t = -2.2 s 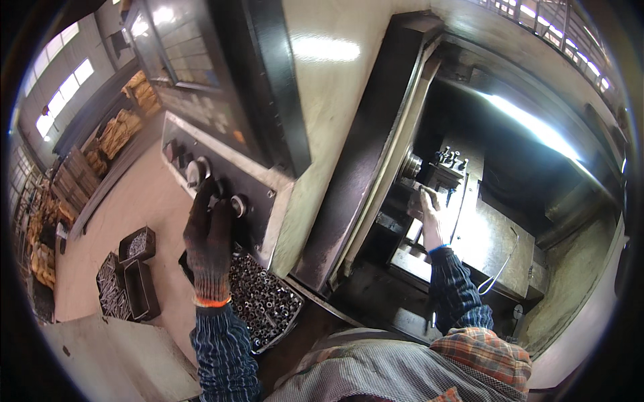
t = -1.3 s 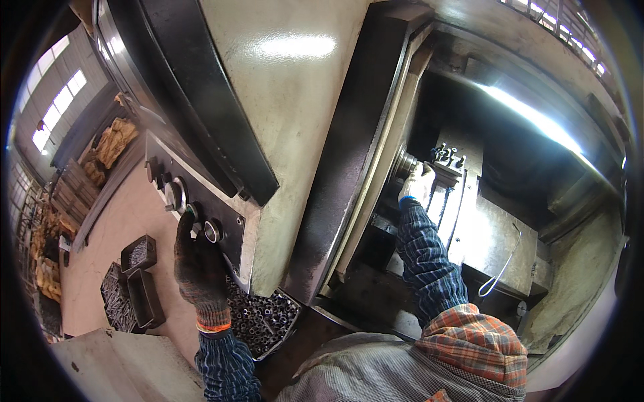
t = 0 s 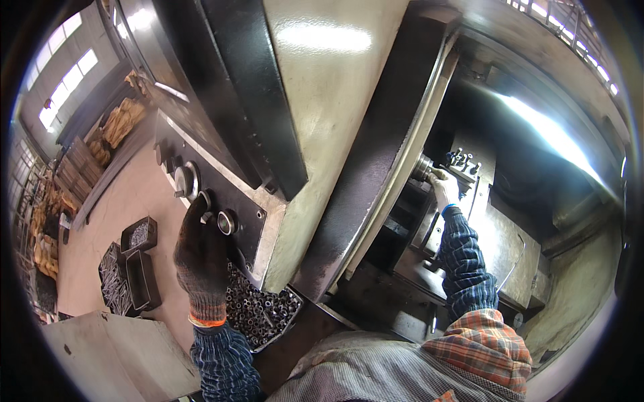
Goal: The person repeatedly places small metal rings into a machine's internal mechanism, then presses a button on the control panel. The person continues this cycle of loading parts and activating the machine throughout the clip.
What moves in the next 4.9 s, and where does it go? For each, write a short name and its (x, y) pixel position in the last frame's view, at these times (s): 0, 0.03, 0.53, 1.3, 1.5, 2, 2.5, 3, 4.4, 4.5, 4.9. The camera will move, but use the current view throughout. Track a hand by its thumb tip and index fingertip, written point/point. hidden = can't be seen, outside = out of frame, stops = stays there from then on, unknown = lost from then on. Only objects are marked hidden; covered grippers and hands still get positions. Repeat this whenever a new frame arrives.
small metal ring: (206, 217) (207, 217) (233, 242) hidden hidden hidden hidden hidden hidden hidden hidden
left hand: (212, 223)/(200, 200) (212, 223)/(200, 200) (233, 249)/(221, 217) (258, 235)/(242, 207) (256, 250)/(248, 225) outside/(193, 390) unknown
right hand: (430, 174)/(429, 170) (430, 174)/(429, 170) (442, 158)/(443, 152) (446, 120)/(445, 118) (457, 110)/(459, 105) (248, 331)/(245, 314) outside unknown

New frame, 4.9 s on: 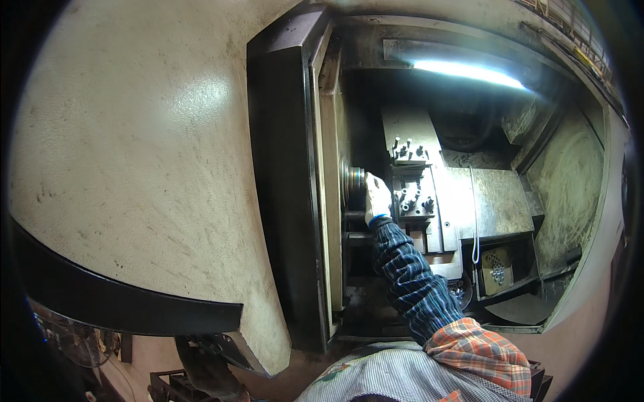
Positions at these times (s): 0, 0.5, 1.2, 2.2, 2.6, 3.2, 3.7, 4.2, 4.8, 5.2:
left hand: (184, 353)/(173, 329) (196, 346)/(178, 328) (220, 355)/(199, 342) (206, 350)/(187, 334) (201, 335)/(191, 317) (317, 377)/(320, 362) outside unknown
right hand: (370, 175)/(369, 175) (352, 175)/(361, 184) (352, 174)/(369, 172) (379, 295)/(385, 291) (447, 302)/(445, 301) (455, 356)/(460, 354) outside unknown

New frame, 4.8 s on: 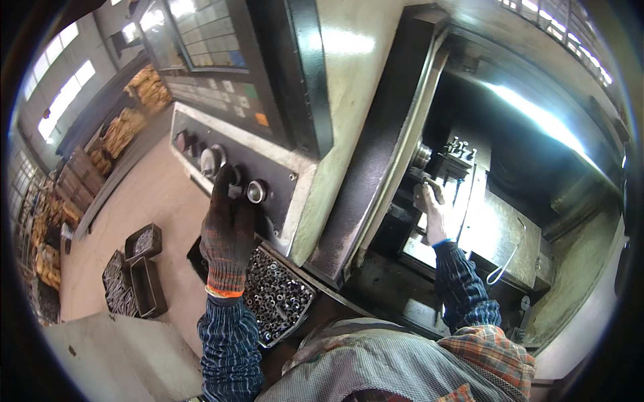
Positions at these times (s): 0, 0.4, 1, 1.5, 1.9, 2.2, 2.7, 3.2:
small metal ring: (426, 181) (427, 175) (429, 169) (431, 163) (428, 162) hidden hidden hidden
left hand: (239, 200)/(223, 169) (237, 203)/(228, 174) (235, 213)/(225, 179) (234, 216)/(224, 182) (240, 215)/(226, 185) (251, 220)/(238, 187) (282, 224)/(260, 186) (254, 289)/(239, 266)
right hand: (428, 186)/(424, 181) (441, 158)/(437, 159) (442, 163)/(435, 163) (433, 158)/(430, 164) (431, 164)/(428, 167) (431, 161)/(430, 163) (436, 155)/(436, 161) (474, 148)/(471, 142)

